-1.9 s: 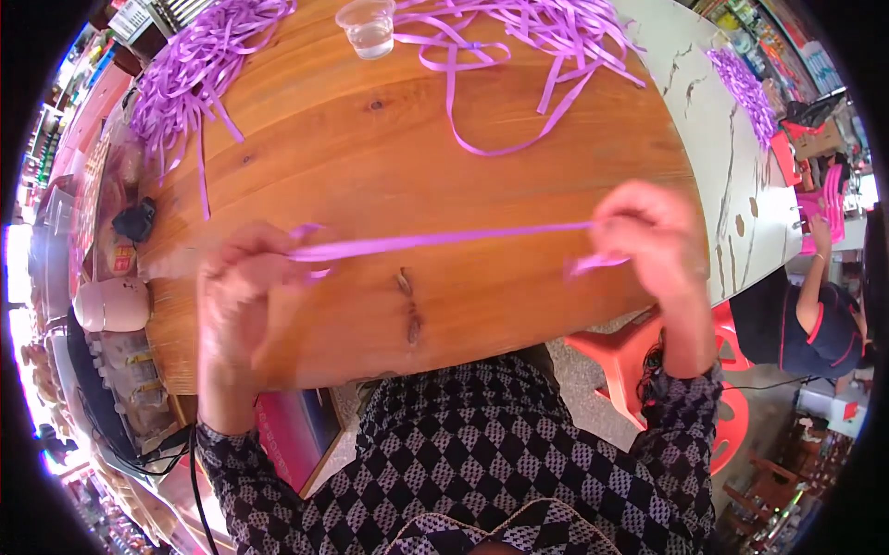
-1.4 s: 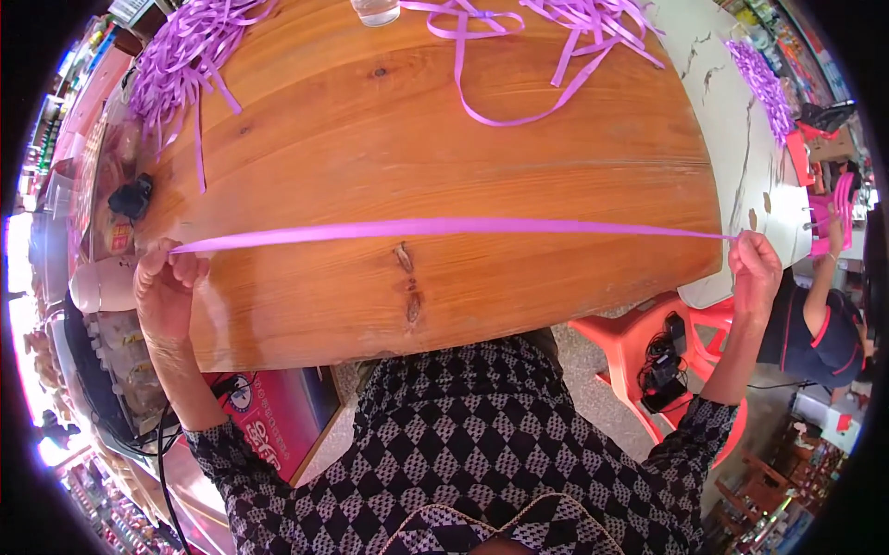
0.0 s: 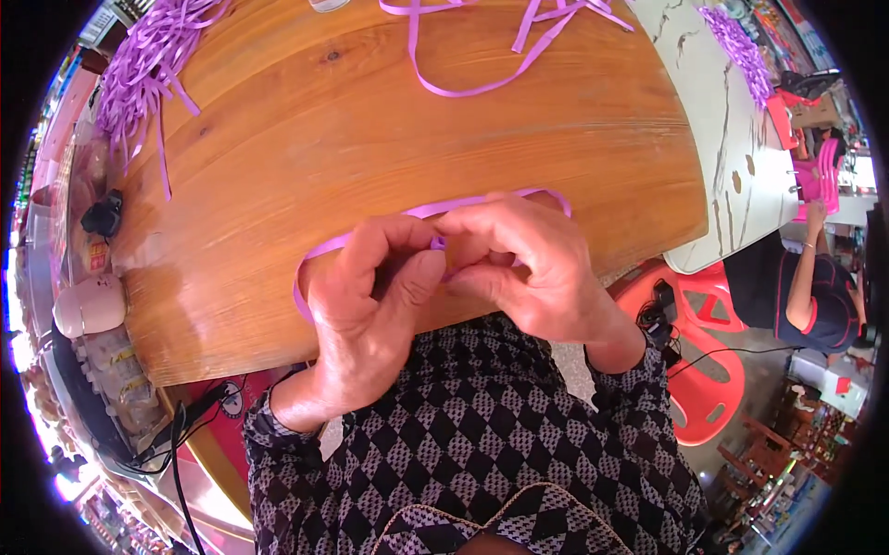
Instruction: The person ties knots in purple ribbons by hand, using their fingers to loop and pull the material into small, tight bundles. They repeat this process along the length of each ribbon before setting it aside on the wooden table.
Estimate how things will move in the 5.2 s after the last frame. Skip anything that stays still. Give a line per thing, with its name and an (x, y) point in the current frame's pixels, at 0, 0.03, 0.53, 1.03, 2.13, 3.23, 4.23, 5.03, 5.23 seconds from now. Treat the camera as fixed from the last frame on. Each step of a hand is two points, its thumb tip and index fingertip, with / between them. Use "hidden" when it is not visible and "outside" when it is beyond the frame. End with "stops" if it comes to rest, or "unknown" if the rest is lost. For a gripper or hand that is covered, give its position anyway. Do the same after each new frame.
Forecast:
purple ribbon: (433, 208) (432, 209) (425, 202) (413, 196) (401, 193) stops
left hand: (434, 259)/(428, 242) (438, 261)/(432, 240) (409, 254)/(409, 234) (444, 296)/(433, 258) (427, 300)/(429, 269) (413, 285)/(417, 271) (415, 287)/(420, 273) (423, 283)/(422, 267) (430, 288)/(428, 269)
right hand: (456, 282)/(446, 224) (452, 282)/(442, 223) (454, 278)/(458, 256) (447, 286)/(453, 275) stops

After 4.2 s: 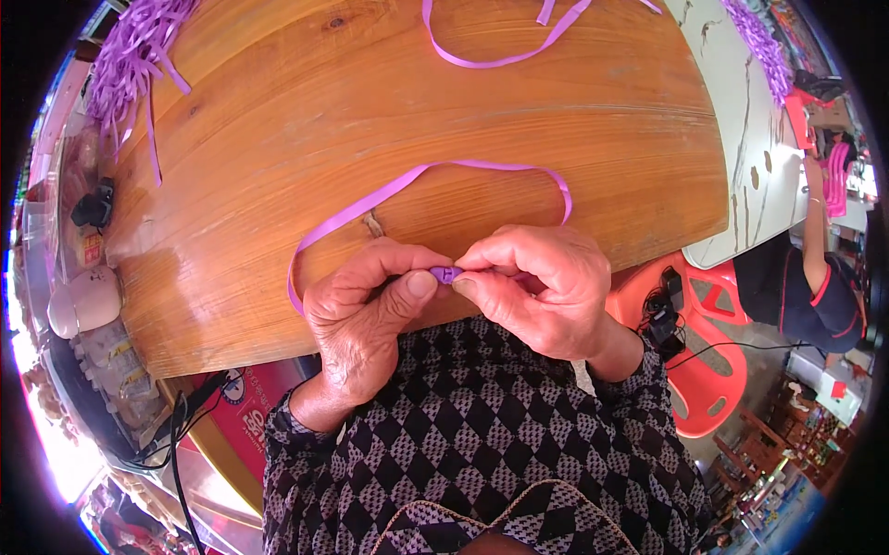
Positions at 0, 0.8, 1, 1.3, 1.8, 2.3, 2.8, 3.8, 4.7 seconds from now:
left hand: (430, 279)/(435, 263) (440, 275)/(437, 257) (447, 280)/(444, 258) (438, 273)/(439, 257) (454, 277)/(455, 267) (450, 275)/(452, 266) (460, 296)/(463, 284) (465, 280)/(455, 259) (466, 291)/(454, 272)
right hand: (461, 279)/(471, 268) (461, 275)/(471, 261) (467, 268)/(472, 262) (478, 258)/(475, 252) (484, 257)/(485, 254) (476, 267)/(487, 259) (481, 291)/(496, 287) (485, 272)/(494, 254) (488, 284)/(497, 275)

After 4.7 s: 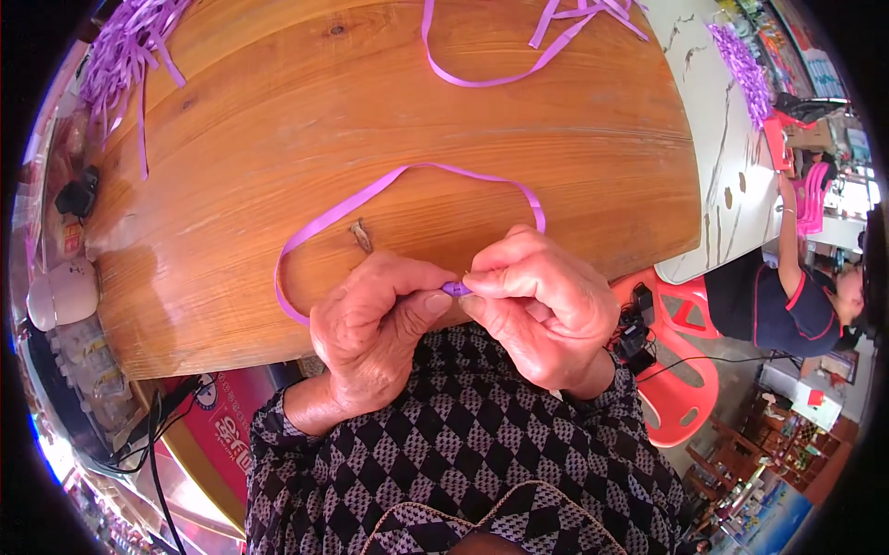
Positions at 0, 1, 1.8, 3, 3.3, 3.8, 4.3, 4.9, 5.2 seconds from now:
purple ribbon: (397, 172) (396, 165) (397, 168) (394, 163) (389, 164) (389, 158) stops
right hand: (471, 293)/(481, 285) (457, 307)/(469, 275) (458, 291)/(469, 274) (461, 293)/(473, 272) (454, 305)/(469, 285) (455, 294)/(470, 280) (461, 301)/(478, 277) (455, 302)/(471, 288) (469, 298)/(481, 279)

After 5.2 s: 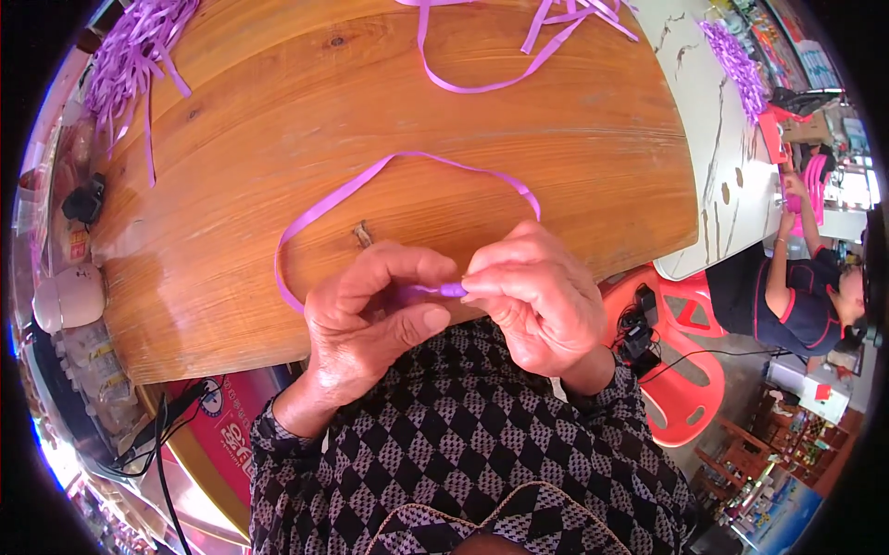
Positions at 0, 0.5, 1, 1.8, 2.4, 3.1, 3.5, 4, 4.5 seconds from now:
purple ribbon: (389, 158) (389, 158) (395, 162) (632, 125) (734, 130) stops
purple ribbon: outside outside outside outside outside (418, 187) (358, 215) (230, 263) (242, 285)
left hand: (449, 302)/(443, 274) (443, 301)/(437, 280) (442, 263)/(441, 230) (706, 506)/(676, 516) (516, 261)/(524, 250) (389, 128)/(420, 153) (169, 177)/(184, 174) (418, 282)/(421, 236) (397, 231)/(417, 226)
right hand: (470, 294)/(480, 274) (467, 292)/(469, 278) (533, 247)/(537, 242) (712, 51)/(708, 32) outside (467, 234)/(466, 230) (505, 228)/(504, 212) (474, 246)/(483, 231) (459, 293)/(446, 278)

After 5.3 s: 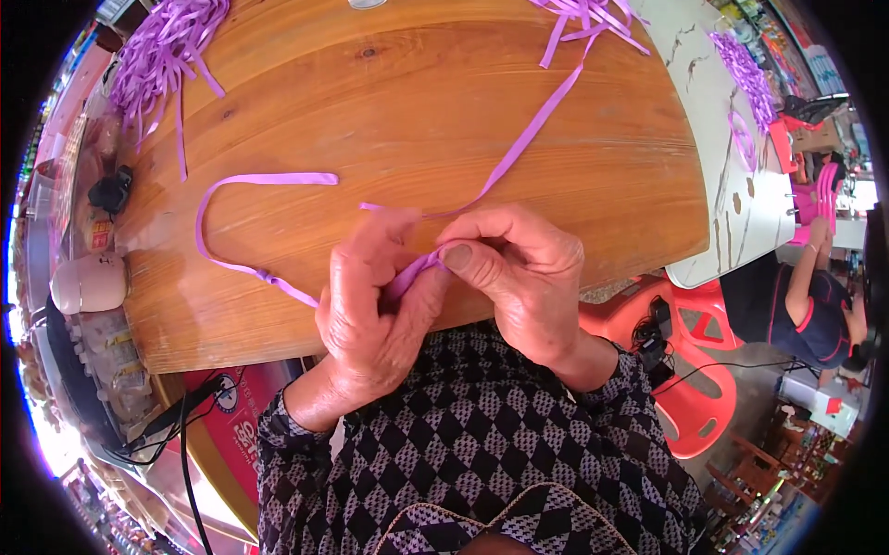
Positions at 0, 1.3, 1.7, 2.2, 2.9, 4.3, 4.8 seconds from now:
purple ribbon: (271, 279) (294, 286) (294, 287) (261, 252) (305, 296) (315, 298) (322, 305)
left hand: (435, 262)/(412, 235) (426, 274)/(432, 272) (431, 271)/(438, 278) (362, 207)/(391, 228) (449, 315)/(430, 259) (438, 253)/(438, 254) (456, 257)/(457, 252)
right hand: (451, 251)/(450, 233) (455, 282)/(453, 254) (450, 288)/(449, 269) (466, 290)/(467, 280) (489, 276)/(494, 267) (480, 259)/(485, 247) (460, 280)/(469, 231)

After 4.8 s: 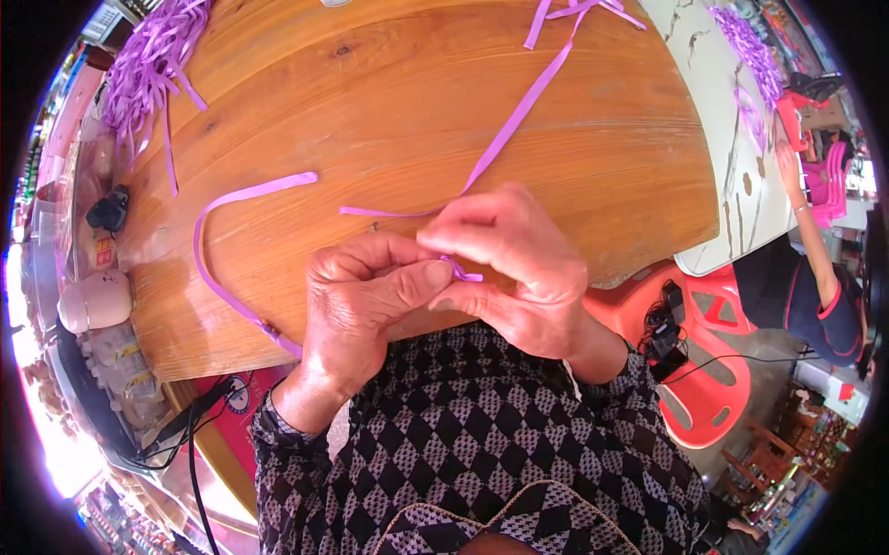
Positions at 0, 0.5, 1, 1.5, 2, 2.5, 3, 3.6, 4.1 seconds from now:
purple ribbon: (271, 332) (270, 337) (265, 344) (265, 343) (261, 344) (259, 355) (255, 356) stops
left hand: (436, 259)/(438, 253) (412, 279)/(411, 278) (445, 285)/(446, 271) (447, 282)/(435, 260) (433, 275)/(437, 250) (433, 272)/(428, 256) (433, 261)/(427, 251) (431, 267)/(426, 261) (422, 260)/(422, 264)
right hand: (441, 283)/(444, 232) (456, 288)/(465, 267) (447, 315)/(440, 269) (465, 279)/(481, 265) (474, 270)/(475, 265) (463, 275)/(463, 248) (475, 260)/(481, 237) (473, 275)/(464, 247) (452, 281)/(458, 248)

